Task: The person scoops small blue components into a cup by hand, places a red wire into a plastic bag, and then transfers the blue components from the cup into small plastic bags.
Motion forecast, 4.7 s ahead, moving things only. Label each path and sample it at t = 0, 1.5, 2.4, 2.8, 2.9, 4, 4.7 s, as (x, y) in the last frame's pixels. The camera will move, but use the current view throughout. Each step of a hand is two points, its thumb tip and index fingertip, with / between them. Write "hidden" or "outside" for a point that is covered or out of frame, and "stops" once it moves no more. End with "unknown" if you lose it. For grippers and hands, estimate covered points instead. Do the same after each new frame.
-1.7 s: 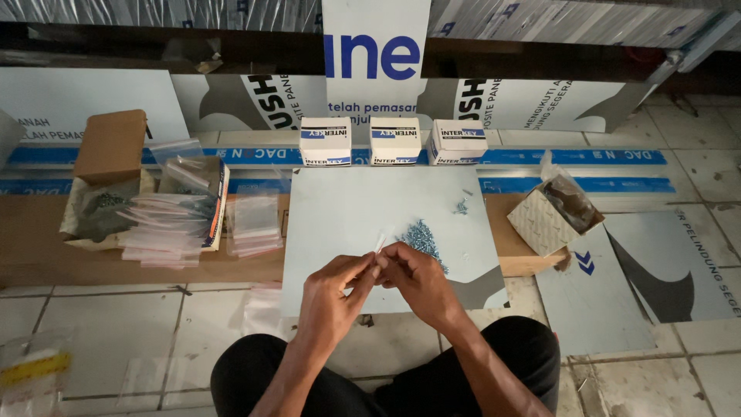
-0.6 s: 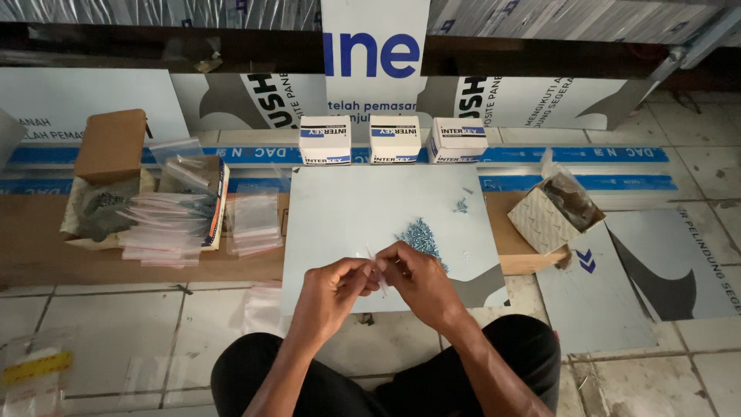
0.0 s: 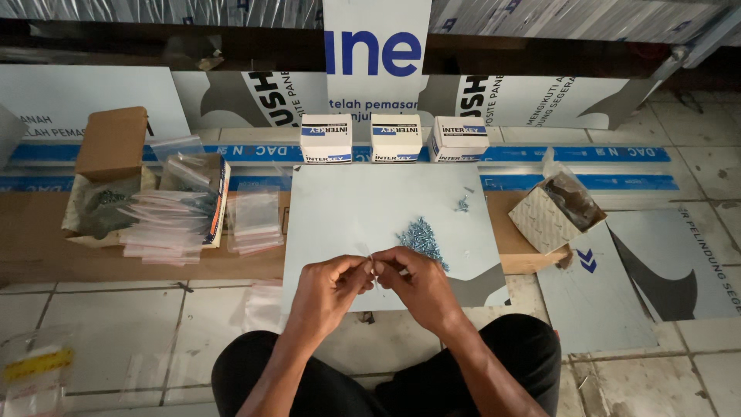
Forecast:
small clear zip bag with red seal line: (372, 269) (373, 245) stops
left hand: (372, 268)/(378, 271) (368, 242)/(367, 239) (359, 241)/(365, 235) (365, 242)/(371, 236) (362, 244)/(368, 240) (369, 241)/(367, 235) (365, 247)/(362, 253)
right hand: (377, 266)/(370, 264) (375, 241)/(370, 239) (370, 242)/(368, 243) (370, 243)/(374, 243) (369, 246)/(373, 244) (374, 243)/(373, 245) (377, 246)/(379, 246)

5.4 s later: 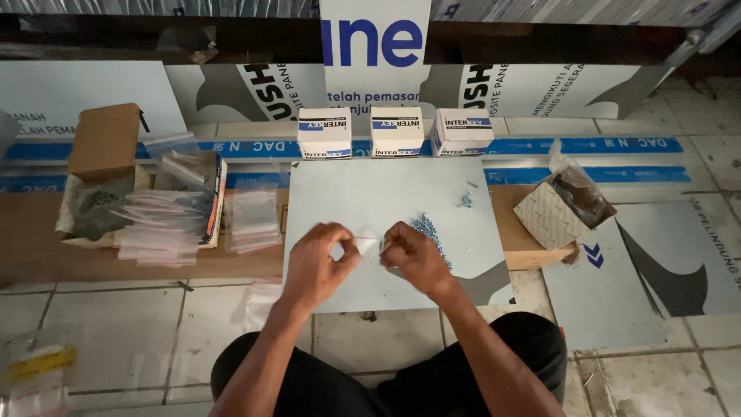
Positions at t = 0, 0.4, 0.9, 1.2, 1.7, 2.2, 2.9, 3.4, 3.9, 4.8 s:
small clear zip bag with red seal line: (366, 247) (361, 240) (353, 271) (344, 284) (331, 298) (352, 303) (349, 262) (354, 255) stops
left hand: (350, 246)/(352, 250) (353, 248)/(353, 253) (348, 258)/(349, 268) (349, 260)/(360, 269) (352, 271)/(345, 283) (358, 302)/(392, 290) (374, 270)/(360, 241) (376, 257)/(359, 234) (372, 254)/(356, 229) (368, 254)/(355, 234)
right hand: (388, 250)/(383, 249) (378, 247)/(378, 227) (363, 278)/(366, 270) (355, 310)/(361, 305) (376, 310)/(347, 306) (373, 305)/(363, 310) (431, 212)/(425, 209) (429, 219)/(430, 220) (429, 223)/(428, 222) (375, 241)/(368, 227)

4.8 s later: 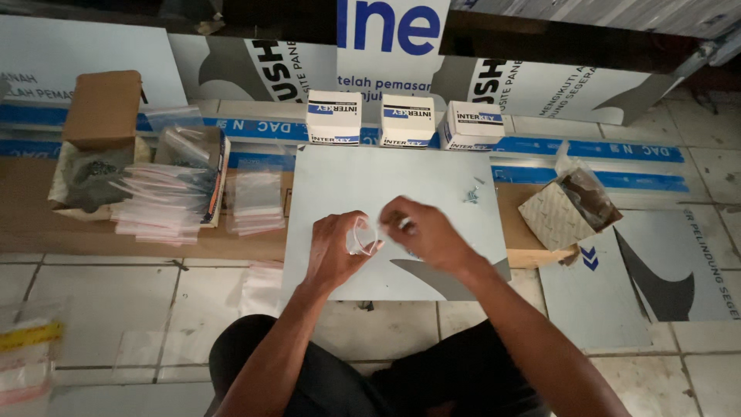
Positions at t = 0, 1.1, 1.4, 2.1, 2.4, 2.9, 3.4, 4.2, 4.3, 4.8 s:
small clear zip bag with red seal line: (362, 237) (358, 235) (359, 234) (344, 227) (347, 229) (350, 232) stops
left hand: (377, 242)/(367, 221) (376, 239)/(362, 213) (376, 240)/(362, 215) (371, 230)/(347, 205) (370, 232)/(349, 209) (373, 235)/(356, 214) stops
right hand: (387, 230)/(381, 216) (403, 205)/(404, 204) (381, 211)/(380, 208) (386, 245)/(381, 235) (389, 228)/(388, 225) (402, 192)/(393, 183) (445, 208)/(449, 209) (420, 204)/(424, 205) (413, 207)/(421, 207) (378, 216)/(375, 211)

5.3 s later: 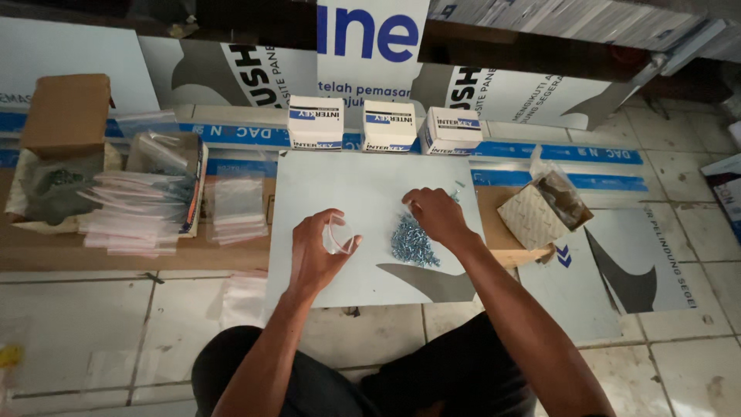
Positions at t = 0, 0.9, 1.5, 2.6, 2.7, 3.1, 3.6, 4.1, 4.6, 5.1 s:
right hand: (413, 207)/(407, 205) (371, 217)/(372, 212) (419, 216)/(417, 213) (413, 201)/(414, 200) (403, 207)/(408, 204) (414, 205)/(416, 209) (361, 220)/(355, 211) (421, 209)/(419, 212) (360, 219)/(357, 215) (398, 254)/(391, 241)

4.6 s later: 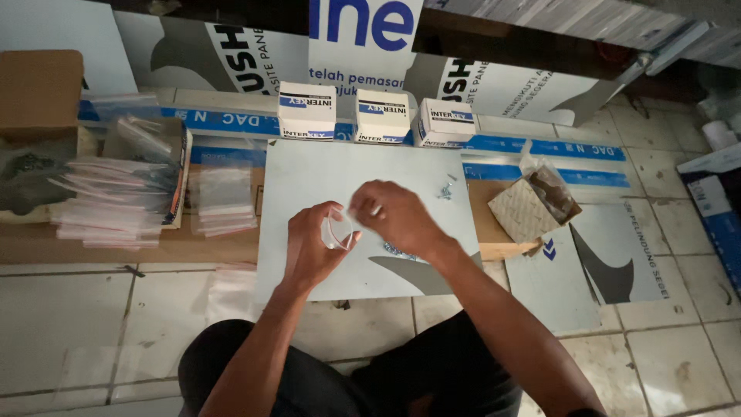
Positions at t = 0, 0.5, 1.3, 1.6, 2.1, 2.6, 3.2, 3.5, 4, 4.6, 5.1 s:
small clear zip bag with red seal line: (338, 231) (334, 228) (339, 232) (336, 231) (335, 231) (346, 235) (342, 231) (345, 232) (350, 231) (348, 231) (354, 220)
left hand: (356, 234)/(341, 209) (355, 233)/(339, 206) (356, 235)/(342, 209) (355, 234)/(339, 209) (360, 233)/(340, 208) (362, 241)/(351, 213) (364, 236)/(348, 210) (367, 235)/(352, 209) (366, 235)/(355, 216) (358, 236)/(348, 212) (363, 227)/(354, 203)
right hand: (354, 212)/(351, 207) (391, 247)/(384, 234) (378, 215)/(377, 210) (367, 209)/(363, 200) (400, 236)/(395, 233) (359, 220)/(356, 205) (422, 247)/(418, 239) (422, 237)/(419, 233) (373, 217)/(372, 202) (383, 237)/(382, 232) (376, 205)/(375, 196)

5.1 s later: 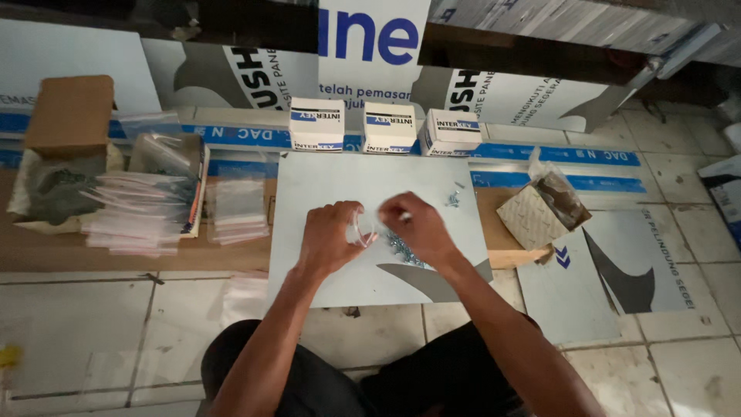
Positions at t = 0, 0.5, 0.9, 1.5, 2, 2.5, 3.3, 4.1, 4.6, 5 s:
small clear zip bag with red seal line: (361, 229) (349, 227) (353, 231) (355, 230) (357, 231) (352, 229) (340, 225) (328, 223) (340, 231) (342, 230)
left hand: (370, 236)/(361, 213) (363, 233)/(351, 207) (364, 236)/(353, 212) (367, 239)/(357, 212) (367, 239)/(357, 212) (364, 238)/(353, 212) (357, 233)/(341, 206) (347, 228)/(329, 205) (357, 236)/(340, 213) (362, 235)/(343, 211)
right hand: (382, 215)/(381, 206) (391, 233)/(388, 230) (386, 215)/(390, 211) (397, 224)/(397, 227) (387, 215)/(388, 211) (380, 199)/(379, 198) (355, 205)/(351, 200) (372, 227)/(373, 225) (400, 193)/(401, 193) (410, 222)/(409, 220)

